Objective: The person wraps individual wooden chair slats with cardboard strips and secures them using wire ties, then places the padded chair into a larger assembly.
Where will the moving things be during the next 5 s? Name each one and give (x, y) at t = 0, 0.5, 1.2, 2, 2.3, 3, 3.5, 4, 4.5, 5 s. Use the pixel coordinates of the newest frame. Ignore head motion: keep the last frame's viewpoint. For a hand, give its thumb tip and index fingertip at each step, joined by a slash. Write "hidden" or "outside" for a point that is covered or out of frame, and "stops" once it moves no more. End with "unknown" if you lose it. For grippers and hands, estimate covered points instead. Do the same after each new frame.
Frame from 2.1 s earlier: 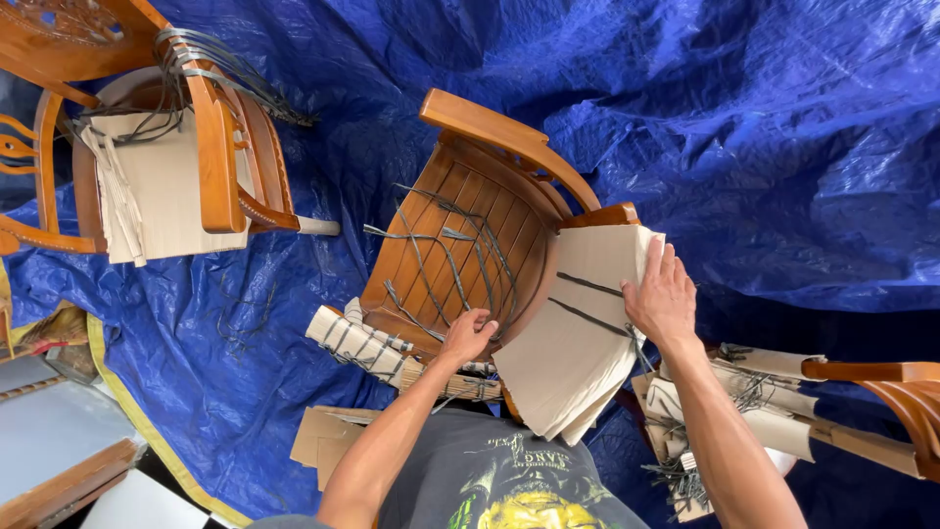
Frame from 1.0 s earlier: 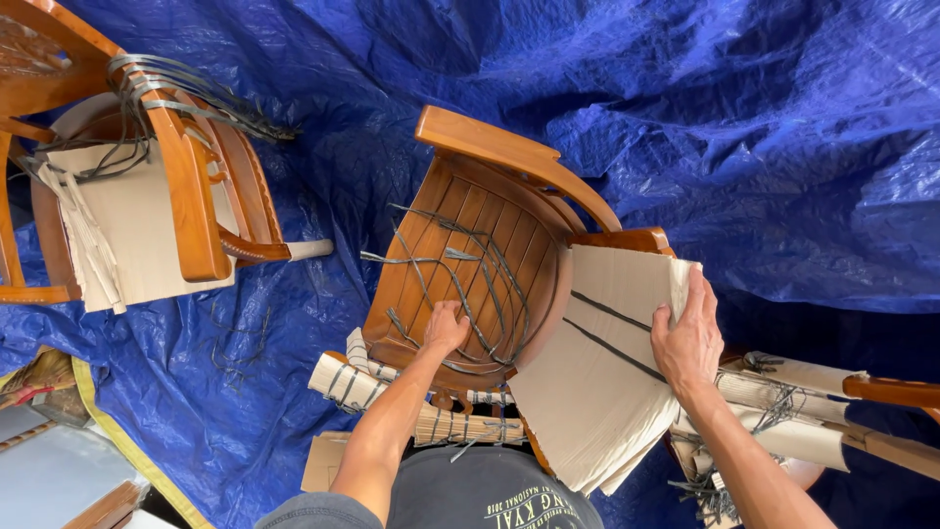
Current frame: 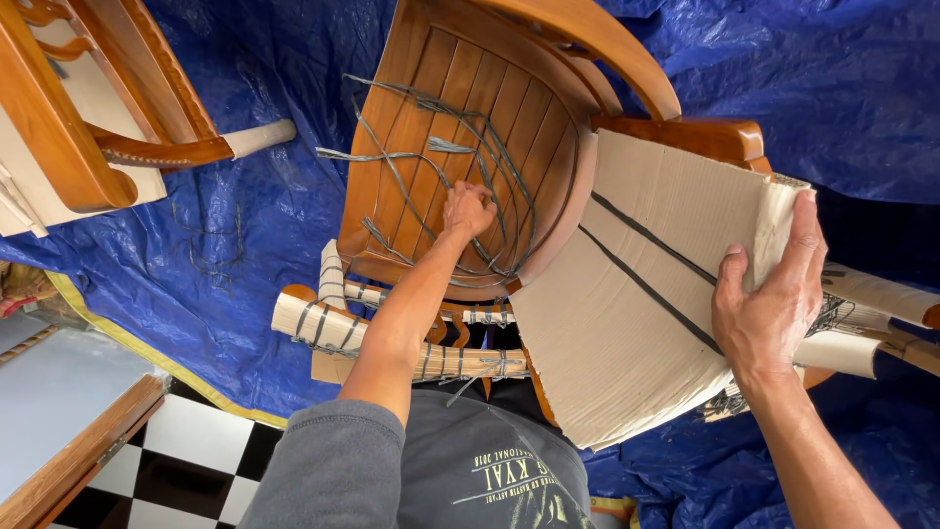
grey plastic tie strap: (489, 262) (502, 254) (638, 358) outside outside outside (702, 493) (666, 392) hidden hidden
left hand: (491, 205)/(485, 194) (546, 254)/(545, 230) (654, 398)/(667, 380) outside outside outside (567, 436)/(559, 420) (535, 318)/(533, 307) (547, 260)/(551, 248) (542, 259)/(565, 239)
right hand: (735, 252)/(814, 199) (738, 245)/(817, 190) (731, 260)/(816, 205) (761, 471)/(710, 433) outside outside (788, 433)/(776, 427) (684, 409)/(678, 422) (615, 306)/(611, 304) (640, 325)/(634, 321)

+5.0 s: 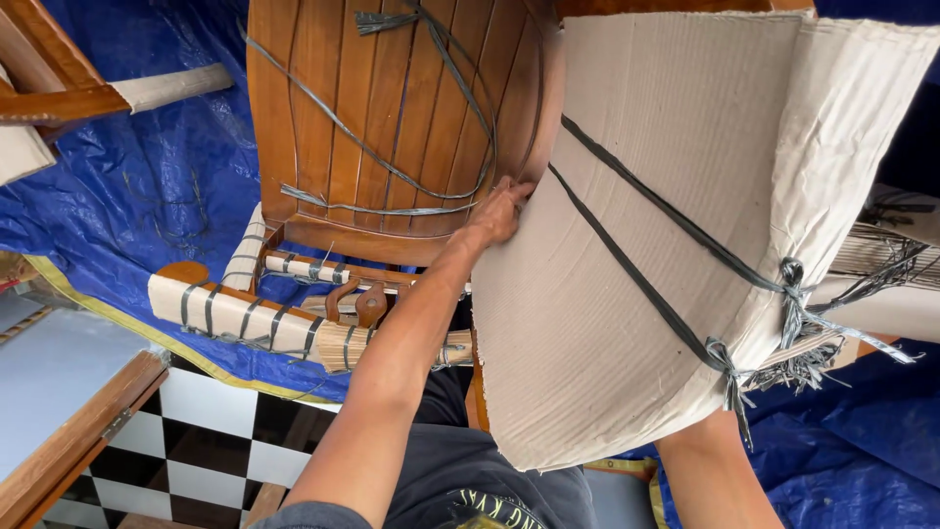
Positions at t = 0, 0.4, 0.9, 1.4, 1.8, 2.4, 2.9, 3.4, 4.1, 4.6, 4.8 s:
grey plastic tie strap: hidden hidden (497, 189) (618, 381) (654, 384) (590, 417) (574, 394) (583, 390) (561, 403) (513, 391) (512, 395)
left hand: (508, 213)/(534, 187) (506, 199)/(512, 195) (491, 183)/(472, 196) (492, 337)/(476, 331) (515, 410)/(520, 395) (579, 426)/(584, 408) (593, 397)/(579, 377) (591, 418)/(579, 391) (617, 477)/(627, 457) (648, 467)/(666, 441) (656, 484)/(676, 460)
right hand: (633, 282)/(628, 278) (605, 264)/(598, 260) (607, 256)/(596, 247) (608, 328)/(603, 307) (625, 368)/(610, 353) (607, 418)/(598, 409) (627, 420)/(631, 386) (594, 390)/(601, 383) (586, 383)/(588, 372) (571, 376)/(584, 370) (572, 371)/(583, 353)

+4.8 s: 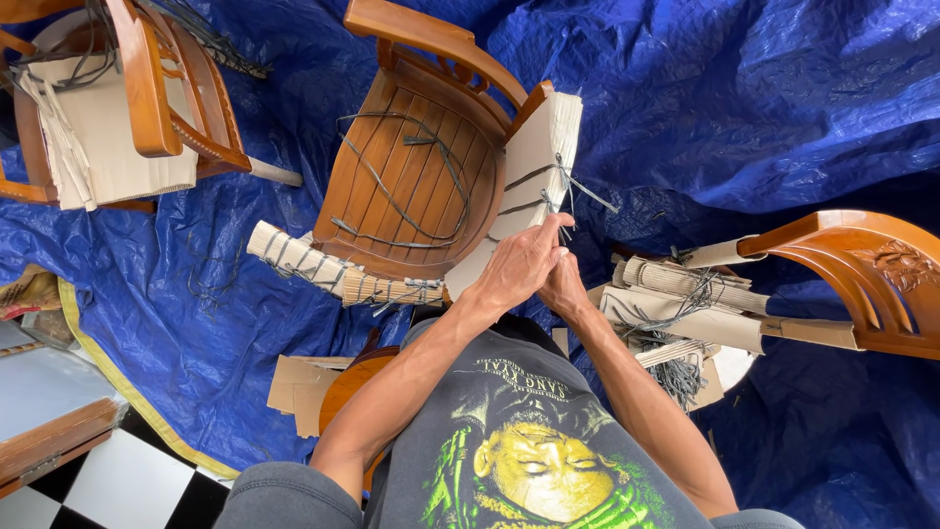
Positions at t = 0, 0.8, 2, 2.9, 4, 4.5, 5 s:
grey plastic tie strap: (495, 241) (529, 247) (538, 249) (539, 246) (532, 239) (528, 231) (537, 228)
left hand: (561, 248)/(567, 220) (515, 251)/(516, 244) (524, 227)/(524, 229) (512, 217)/(511, 222) (506, 220)/(509, 226) (530, 235)/(527, 231) (527, 222)/(530, 222)
right hand: (528, 264)/(535, 256) (524, 249)/(520, 249) (526, 242)/(534, 237) (562, 262)/(556, 270) (542, 241)/(538, 239) (535, 229)/(535, 233) (532, 233)/(535, 233)

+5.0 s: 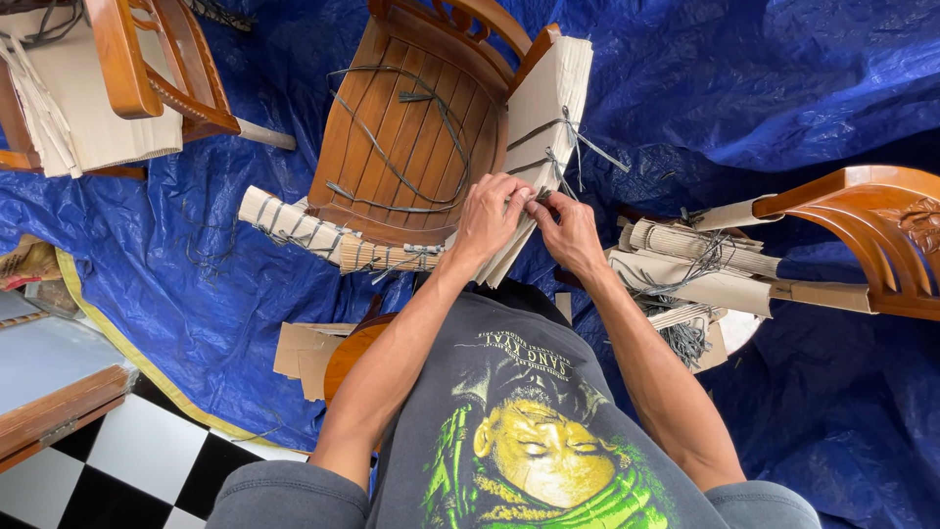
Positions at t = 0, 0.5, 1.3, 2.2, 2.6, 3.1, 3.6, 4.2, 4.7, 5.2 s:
grey plastic tie strap: (536, 198) (528, 212) (537, 208) (527, 213) (526, 171) stops
grey plastic tie strap: (451, 198) (451, 198) (451, 198) (451, 198) (451, 198) (451, 198) (446, 206) (468, 174) (515, 233) (567, 348)
left hand: (526, 192)/(528, 191) (525, 211)/(525, 202) (528, 202)/(539, 196) (516, 198)/(515, 192) (454, 209)/(453, 194) (417, 222)/(415, 204) (429, 208)/(428, 200) (446, 210)/(456, 198) (469, 275)/(481, 267) (470, 177)/(478, 173)
right hand: (531, 204)/(534, 203) (533, 211)/(535, 205) (536, 207)/(544, 203) (535, 225)/(542, 225) (542, 289)/(547, 288) (529, 308)/(526, 309) (449, 328)/(445, 328) (500, 308)/(485, 313) (536, 293)/(530, 292) (698, 306)/(692, 299)

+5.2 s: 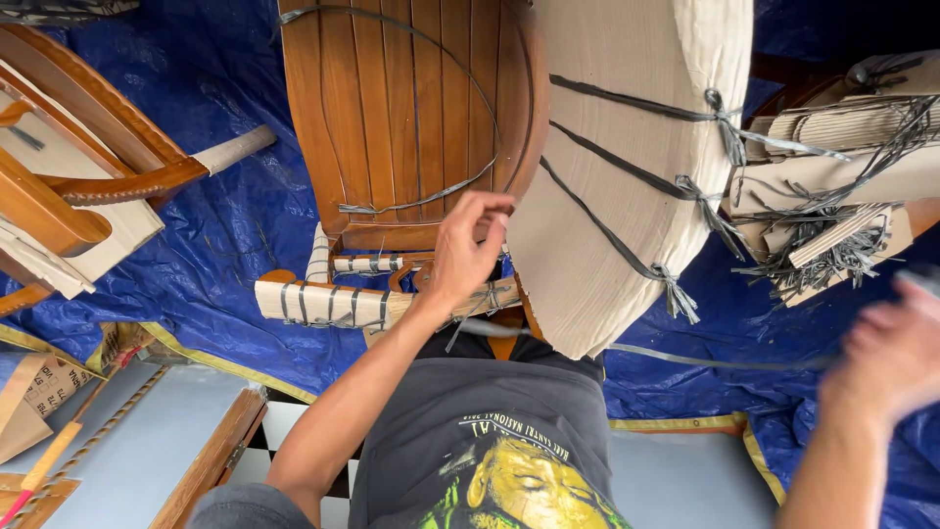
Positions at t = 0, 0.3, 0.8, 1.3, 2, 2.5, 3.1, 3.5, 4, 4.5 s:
grey plastic tie strap: (690, 360) (751, 189) hidden hidden (519, 12) (531, 3) outside outside outside outside
left hand: (501, 218)/(510, 202) (514, 102)/(516, 83) (534, 74)/(547, 40) (542, 73)/(541, 59) outside/(480, 24) (516, 26)/(491, 32) (661, 6)/outside outside outside outside
right hand: (914, 297)/(902, 286) (743, 105)/(728, 106) (741, 42)/(724, 49) (728, 50)/(709, 59) (715, 42)/(699, 12) outside/(760, 5) outside (667, 20)/(666, 20) outside outside

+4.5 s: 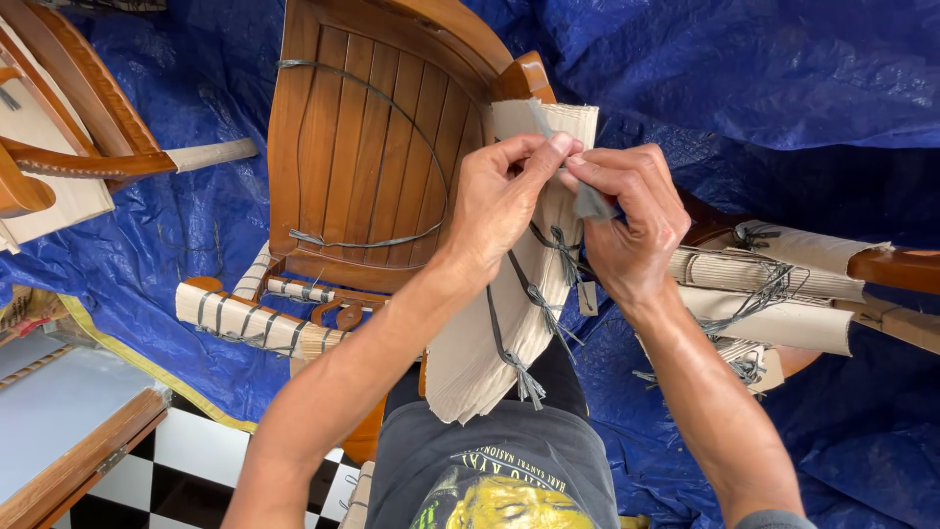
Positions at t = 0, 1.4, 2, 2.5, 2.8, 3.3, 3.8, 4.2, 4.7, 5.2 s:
grey plastic tie strap: (570, 165) (564, 151) (571, 160) (578, 159) (573, 153) (573, 152) (579, 149) (596, 89) stops
grey plastic tie strap: (438, 162) (438, 162) (438, 162) (438, 162) (438, 162) (438, 162) (438, 162) (438, 162) (438, 162) (479, 90)
left hand: (562, 141)/(581, 154) (539, 186)/(546, 192) (558, 152)/(577, 122) (573, 165)/(551, 130) (565, 152)/(583, 135) (558, 148)/(556, 138) (553, 132)/(551, 122) (471, 234)/(462, 209) (482, 233)/(488, 199) (483, 242)/(506, 236)
right hand: (568, 173)/(576, 170) (587, 145)/(583, 145) (583, 156)/(572, 151) (583, 170)/(587, 149) (577, 162)/(593, 158) (581, 157)/(598, 159) (598, 194)/(607, 199) (594, 295)/(587, 287) (580, 287)/(575, 279) (669, 296)/(660, 286)

